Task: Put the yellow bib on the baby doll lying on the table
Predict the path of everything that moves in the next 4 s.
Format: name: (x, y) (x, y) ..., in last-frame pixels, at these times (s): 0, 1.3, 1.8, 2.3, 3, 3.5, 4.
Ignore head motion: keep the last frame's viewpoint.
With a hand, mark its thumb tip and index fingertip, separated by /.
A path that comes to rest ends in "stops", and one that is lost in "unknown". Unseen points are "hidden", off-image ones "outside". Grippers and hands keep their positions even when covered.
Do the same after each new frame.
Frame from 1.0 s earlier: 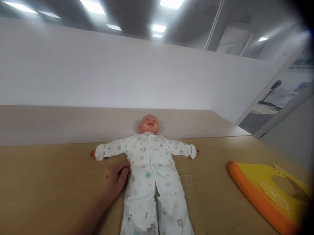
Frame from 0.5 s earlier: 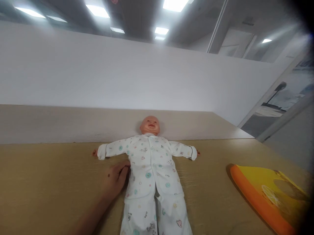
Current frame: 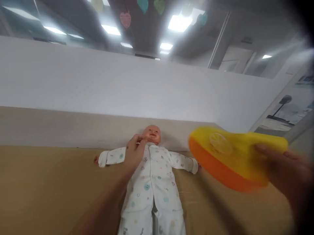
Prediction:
yellow bib with orange pocket: (228, 155) (145, 152) (150, 159) (151, 156) (154, 157) (153, 158) (152, 159)
right hand: (253, 143)/(251, 139) (178, 130)/(168, 119) (181, 126)/(167, 126) (173, 136)/(171, 127) (173, 133)/(173, 132) unknown

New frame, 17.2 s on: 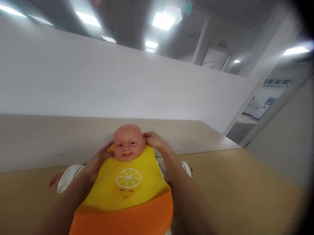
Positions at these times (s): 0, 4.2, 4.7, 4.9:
yellow bib with orange pocket: (126, 195) (130, 207) stops
baby doll in white pajamas: (126, 206) outside stops
right hand: (144, 142)/(140, 143) outside unknown

